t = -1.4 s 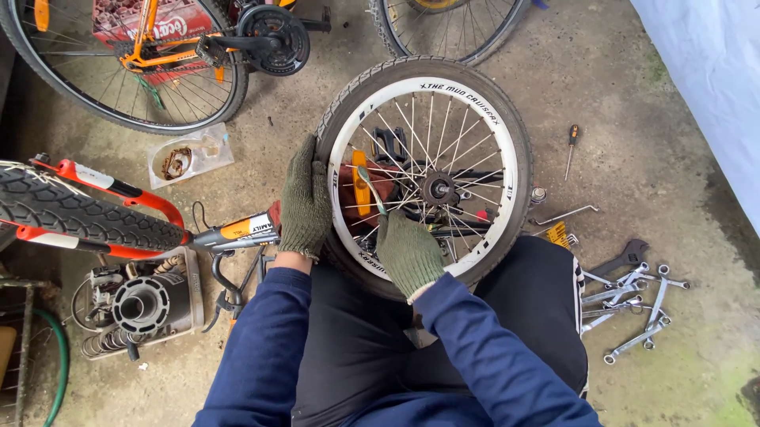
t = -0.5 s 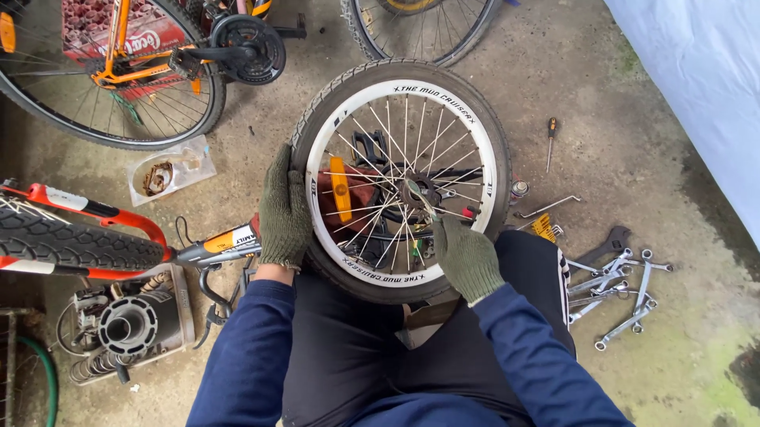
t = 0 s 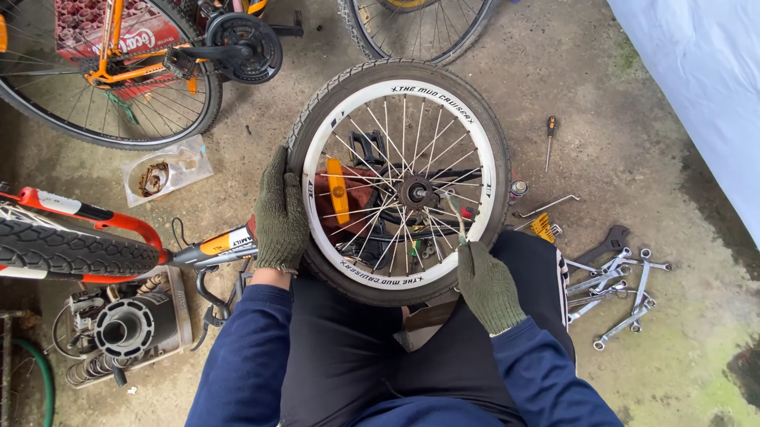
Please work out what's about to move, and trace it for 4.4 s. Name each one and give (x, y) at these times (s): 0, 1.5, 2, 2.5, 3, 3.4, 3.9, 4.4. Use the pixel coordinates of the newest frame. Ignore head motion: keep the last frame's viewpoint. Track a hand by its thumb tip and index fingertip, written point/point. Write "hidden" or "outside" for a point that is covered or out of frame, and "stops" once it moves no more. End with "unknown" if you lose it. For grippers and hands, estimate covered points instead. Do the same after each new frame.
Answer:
green and white toothbrush: (460, 221) (426, 210) (428, 201) (430, 205) (427, 202) (432, 227) (430, 230) (435, 203)
right hand: (460, 252)/(466, 255) (419, 251)/(415, 245) (424, 234)/(428, 238) (430, 240)/(437, 230) (420, 245)/(427, 225) (416, 276)/(421, 259) (426, 258)/(430, 260) (436, 233)/(442, 229)

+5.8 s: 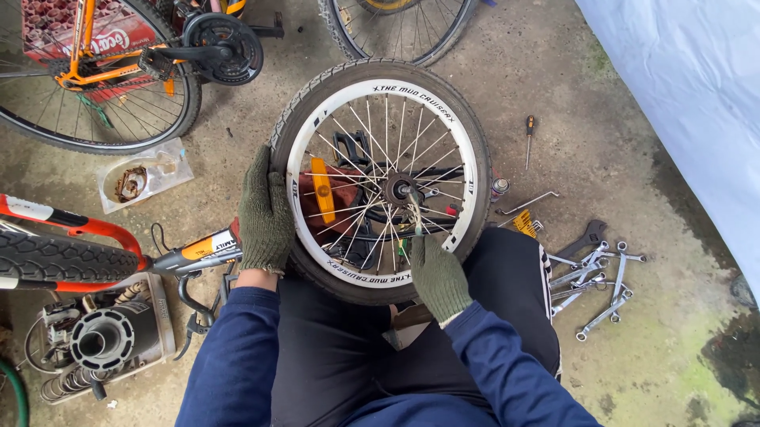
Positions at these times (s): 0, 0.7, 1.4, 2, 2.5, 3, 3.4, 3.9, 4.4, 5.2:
green and white toothbrush: (418, 219) (431, 217) (431, 209) (431, 207) (421, 227) (417, 205) (416, 203) (415, 203) (416, 202) (425, 211)
right hand: (415, 245)/(421, 248) (425, 250)/(422, 255) (437, 237)/(445, 236) (434, 235)/(446, 229) (427, 254)/(435, 254) (424, 237)/(425, 213) (422, 244)/(424, 209) (419, 244)/(423, 207) (404, 239)/(419, 230) (419, 240)/(431, 225)

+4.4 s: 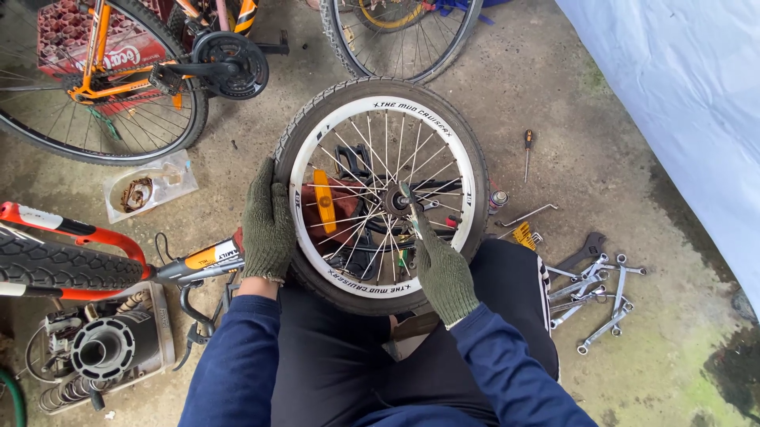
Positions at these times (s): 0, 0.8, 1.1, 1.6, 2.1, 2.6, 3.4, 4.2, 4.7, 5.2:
green and white toothbrush: (414, 212) (423, 221) (413, 206) (415, 206) (417, 210) (421, 219) (414, 204) (420, 231) (416, 221) (414, 210)
right hand: (402, 249)/(418, 240) (418, 249)/(429, 235) (410, 233)/(421, 222) (412, 233)/(426, 231) (423, 244)/(426, 219) (422, 249)/(434, 242) (401, 232)/(423, 230) (420, 261)/(426, 237) (406, 259)/(418, 240) (416, 250)/(421, 213)

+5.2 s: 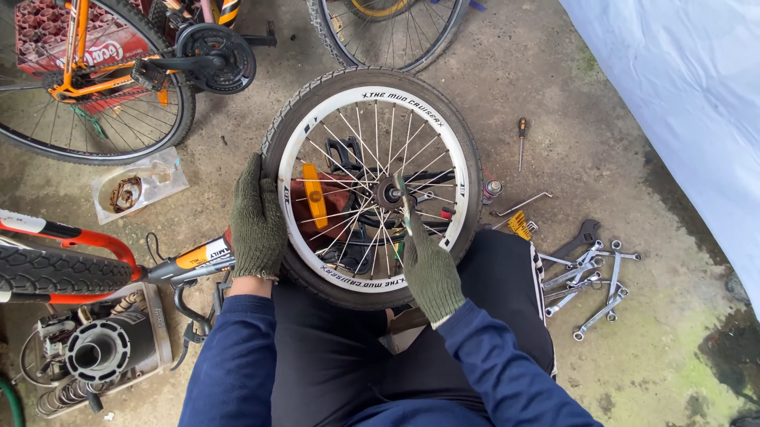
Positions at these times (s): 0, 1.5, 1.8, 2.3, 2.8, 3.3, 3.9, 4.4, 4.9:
green and white toothbrush: (406, 205) (404, 201) (406, 240) (403, 227) (399, 222) (381, 216) (352, 260) (349, 277) (374, 279)
right hand: (409, 245)/(413, 208) (405, 239)/(409, 198) (411, 276)/(415, 244) (416, 260)/(416, 245) (401, 260)/(414, 243) (389, 253)/(398, 238) (369, 290)/(376, 283) (370, 295)/(373, 285) (400, 307)/(402, 297)

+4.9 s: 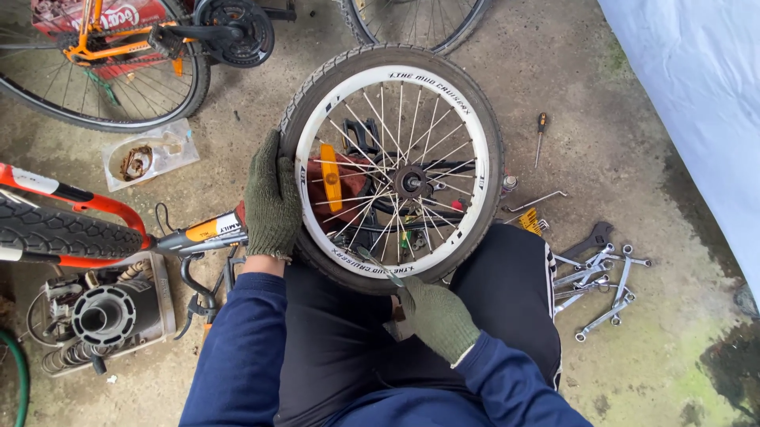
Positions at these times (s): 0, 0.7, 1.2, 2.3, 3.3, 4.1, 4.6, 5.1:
green and white toothbrush: (382, 268) (412, 236) (396, 265) (436, 240) (434, 223) (421, 194) (429, 198) (440, 205)
right hand: (408, 298)/(409, 288) (433, 267)/(431, 243) (423, 280)/(422, 270) (433, 276)/(441, 280) (423, 284)/(421, 276) (410, 232)/(409, 235) (416, 246)/(417, 242) (420, 246)/(423, 245)

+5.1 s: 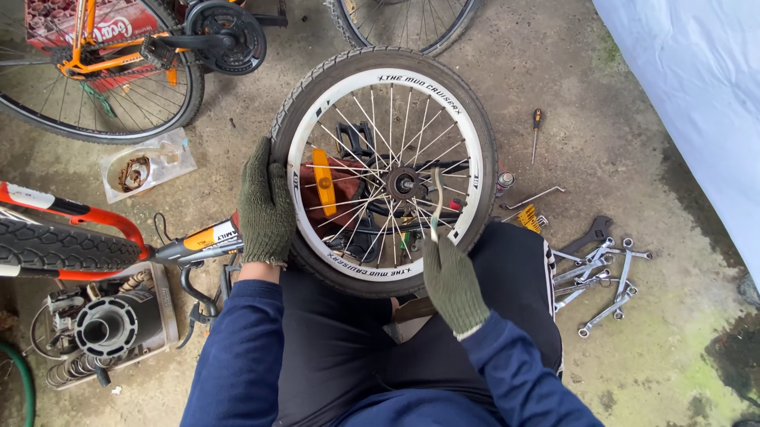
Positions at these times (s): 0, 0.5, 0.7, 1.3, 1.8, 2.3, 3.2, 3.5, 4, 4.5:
green and white toothbrush: (438, 204) (420, 221) (419, 194) (415, 194) (418, 201) (412, 197) (416, 201) (421, 209) (423, 200) (439, 208)
right hand: (419, 246)/(422, 245) (418, 261)/(422, 266) (415, 233)/(417, 240) (410, 239)/(423, 221) (416, 243)/(431, 242) (417, 232)/(432, 230) (416, 239)/(429, 238) (427, 245)/(439, 240) (428, 247)/(438, 226) (457, 227)/(462, 202)

